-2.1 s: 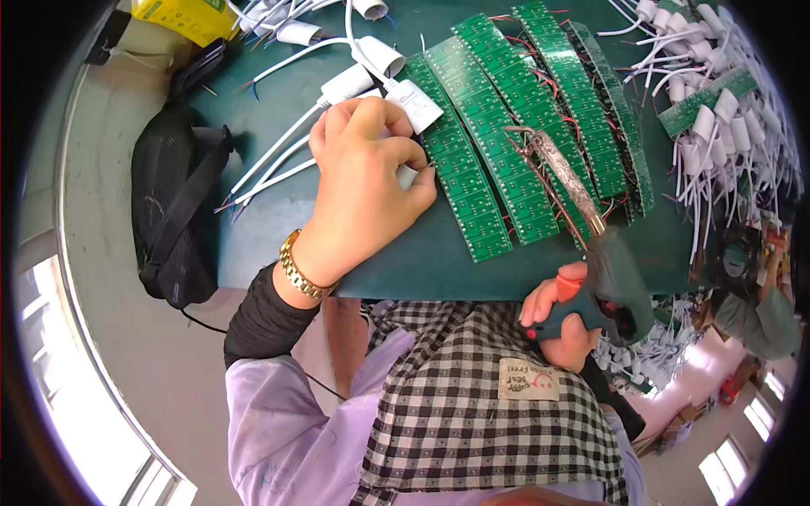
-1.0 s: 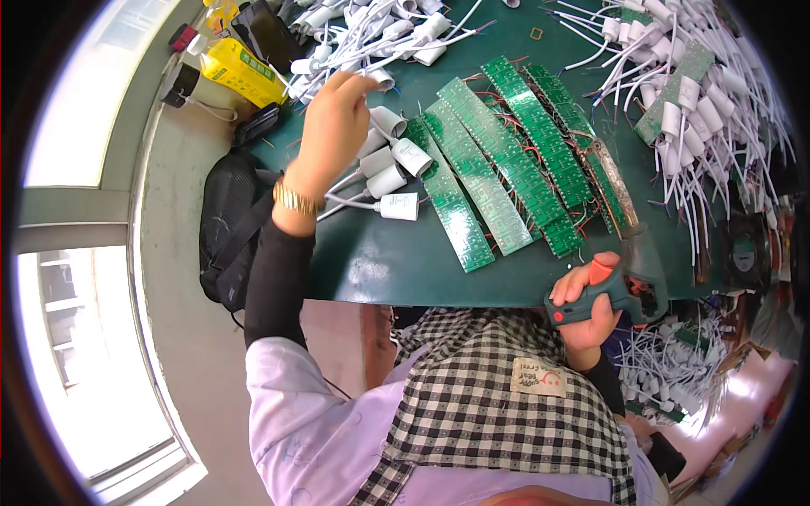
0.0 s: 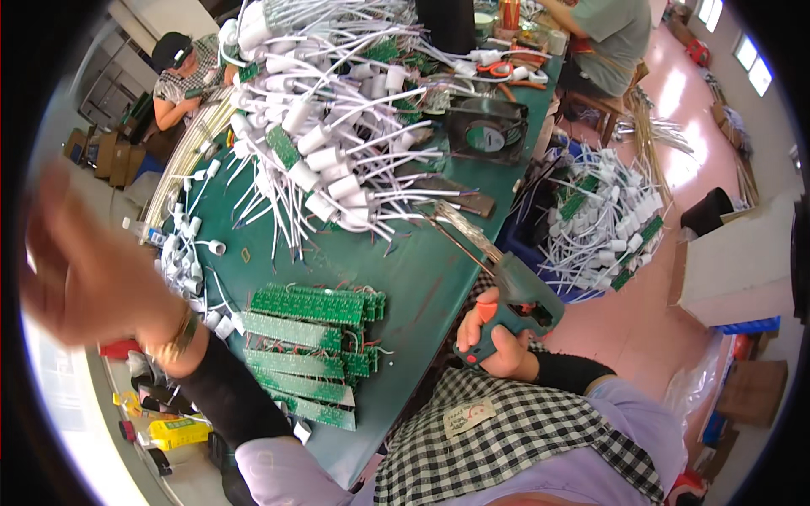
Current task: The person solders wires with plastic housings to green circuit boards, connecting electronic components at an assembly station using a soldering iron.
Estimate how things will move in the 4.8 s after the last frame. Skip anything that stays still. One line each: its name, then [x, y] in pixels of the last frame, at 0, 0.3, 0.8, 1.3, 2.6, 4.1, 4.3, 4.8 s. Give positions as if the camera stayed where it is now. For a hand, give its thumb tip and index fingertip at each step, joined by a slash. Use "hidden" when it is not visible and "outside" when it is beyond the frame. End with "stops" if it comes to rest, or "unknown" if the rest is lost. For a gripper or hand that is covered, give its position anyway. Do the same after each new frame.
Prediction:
green soldering gun with orange trigger: [516, 281] [513, 285] [438, 265] [426, 278] [394, 352] [390, 371] [387, 367] [386, 377]
white plastic housing with wire: [264, 240] [484, 36] hidden hidden hidden hidden hidden hidden
white plastic housing with wire: hidden hidden hidden [138, 284] [319, 435] stops
left hand: [55, 179]/[42, 187] [362, 26]/[383, 3] [176, 316]/[165, 309] [146, 285]/[135, 282] [321, 424]/[315, 423] stops
right hand: [498, 331]/[478, 295] [499, 330]/[483, 297] [447, 313]/[418, 291] [435, 330]/[409, 302] [418, 397]/[395, 374] [415, 416]/[394, 388] [413, 409]/[393, 382] [414, 418]/[390, 392]

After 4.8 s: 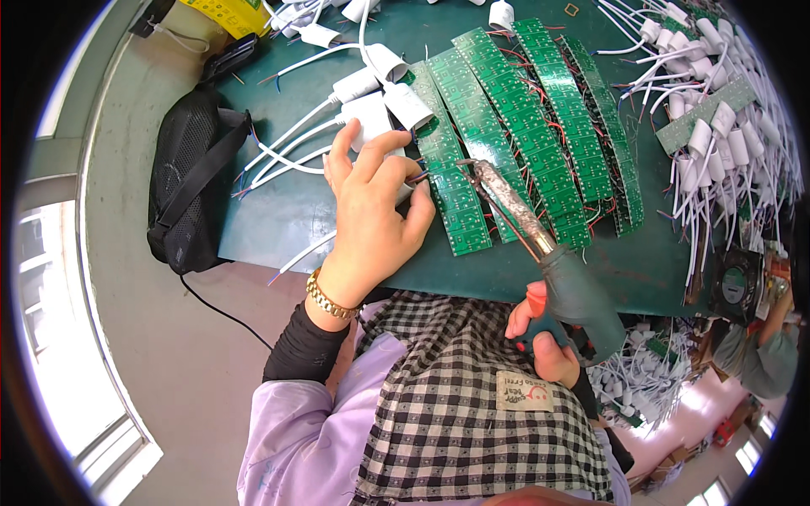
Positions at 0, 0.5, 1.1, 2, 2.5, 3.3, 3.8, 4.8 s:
green soldering gun with orange trigger: [571, 278] [570, 274] [527, 274] [581, 264] [579, 270] [579, 272] [537, 281] [551, 281]
right hand: [541, 342]/[536, 281] [539, 340]/[532, 281] [502, 338]/[504, 304] [550, 329]/[542, 269] [544, 335]/[540, 272] [546, 337]/[538, 279] [516, 338]/[516, 317] [522, 345]/[523, 296]

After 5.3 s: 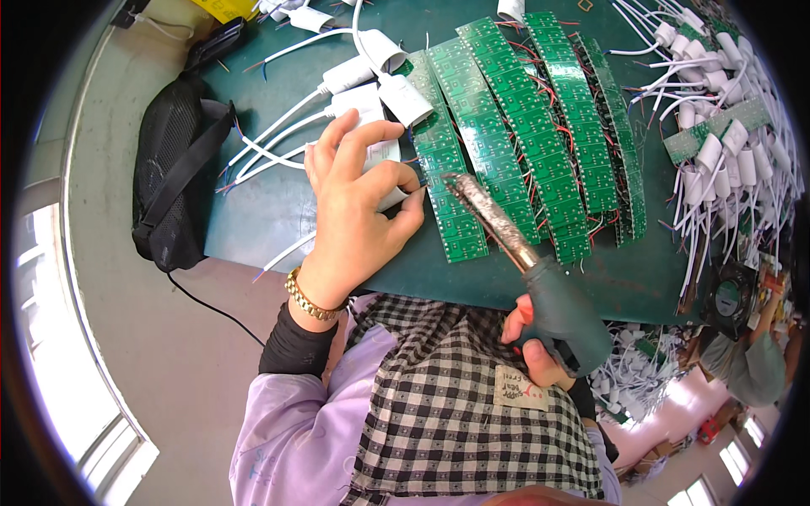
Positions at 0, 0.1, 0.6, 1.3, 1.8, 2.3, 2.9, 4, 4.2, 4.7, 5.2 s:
green soldering gun with orange trigger: [551, 287] [562, 288] [578, 289] [667, 268] [673, 271] [571, 277] [536, 273] [637, 266] stops
left hand: [402, 194]/[404, 190] [403, 194]/[404, 190] [405, 193]/[404, 189] [403, 200]/[402, 179] [393, 213]/[401, 185] [405, 192]/[407, 188] [404, 192]/[407, 186] [403, 192]/[404, 189] [405, 191]/[404, 188] stops
right hand: [517, 353]/[520, 299] [525, 352]/[525, 292] [543, 350]/[539, 288] [631, 316]/[624, 256] [639, 316]/[632, 257] [539, 341]/[530, 286] [506, 339]/[509, 293] [601, 325]/[594, 260] stops

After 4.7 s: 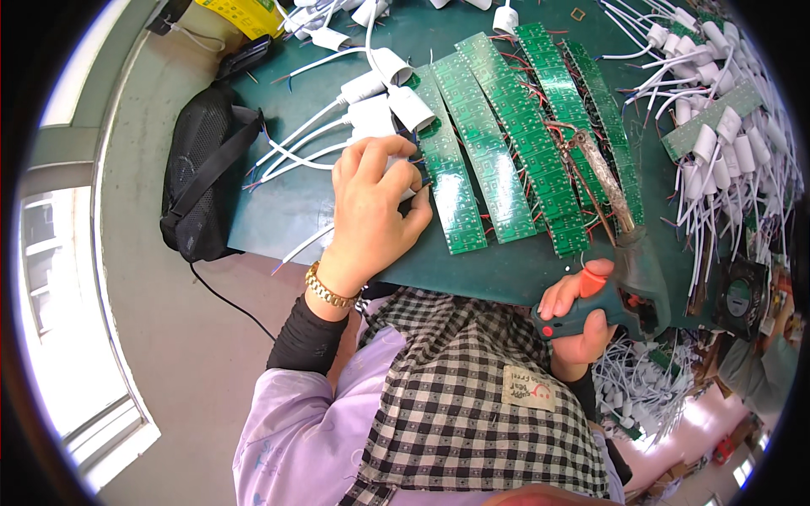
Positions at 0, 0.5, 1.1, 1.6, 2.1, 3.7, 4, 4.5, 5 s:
green soldering gun with orange trigger: [638, 256] [637, 253] [635, 252] [631, 266] [623, 264] [597, 289] [595, 289] [588, 299] [557, 308]
white plastic housing with wire: [406, 194] [411, 199] [391, 198] [383, 160] stops
white plastic housing with wire: [329, 39] [329, 39] [329, 39] [296, 18] [285, 21] hidden hidden [414, 213] [413, 215]
left hand: [417, 191]/[411, 189] [418, 189]/[415, 183] [358, 229]/[362, 204] [329, 52]/[352, 36] [318, 36]/[333, 14] [420, 206]/[423, 198] [420, 205]/[422, 199] [420, 211]/[424, 206] [421, 211]/[425, 206]
right hand: [601, 316]/[590, 259] [600, 315]/[590, 256] [599, 313]/[589, 258] [588, 315]/[587, 262] [579, 318]/[579, 261] [554, 349]/[552, 292] [554, 350]/[554, 290] [550, 353]/[548, 295] [522, 364]/[526, 317]

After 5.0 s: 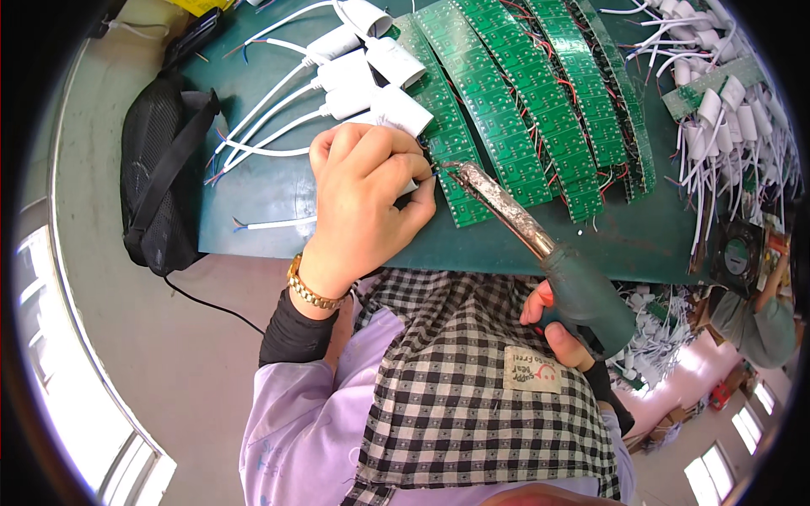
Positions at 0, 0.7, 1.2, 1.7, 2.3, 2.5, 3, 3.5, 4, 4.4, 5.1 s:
green soldering gun with orange trigger: [571, 276] [595, 272] [664, 233] [687, 229] [676, 257] [673, 257] [681, 256] [652, 280] [572, 287] [565, 282] [605, 282]
white plastic housing with wire: [408, 187] [409, 186] [409, 185] [430, 181] [448, 134] stops
white plastic housing with wire: outside outside outside outside outside outside [432, 40] [396, 196] [403, 200] stops
right hand: [540, 339]/[537, 286] [559, 330]/[551, 275] [629, 297]/[612, 229] [655, 279]/[644, 216] [634, 293]/[639, 239] [632, 294]/[636, 240] [638, 298]/[639, 237] [611, 336]/[604, 266] [549, 341]/[539, 288] [541, 338]/[534, 295] [575, 338]/[564, 277]

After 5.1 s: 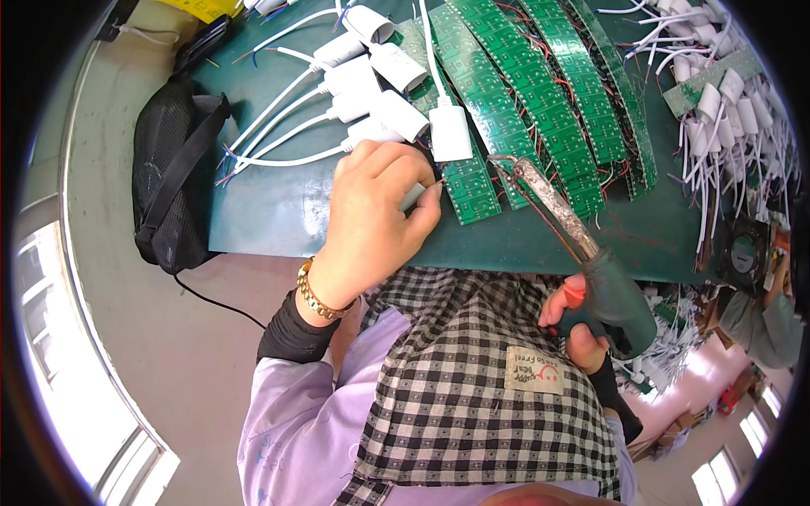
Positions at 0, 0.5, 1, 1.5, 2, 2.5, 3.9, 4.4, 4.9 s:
green soldering gun with orange trigger: [609, 280] [604, 287] [573, 285] [597, 287] [576, 284] [681, 264] [700, 237] stops
white plastic housing with wire: [411, 196] [410, 199] [413, 202] [412, 199] [412, 197] [416, 200] [396, 202] [426, 174] [424, 165]
left hand: [428, 193]/[427, 186] [427, 196]/[426, 189] [428, 201]/[429, 197] [429, 199]/[427, 195] [428, 197]/[429, 193] [425, 198]/[426, 195] [384, 228]/[394, 186] [398, 154]/[439, 131] outside
right hand: [579, 336]/[568, 275] [577, 340]/[564, 285] [547, 344]/[541, 297] [569, 343]/[557, 286] [552, 338]/[542, 302] [636, 316]/[631, 244] [677, 276]/[666, 217] unknown

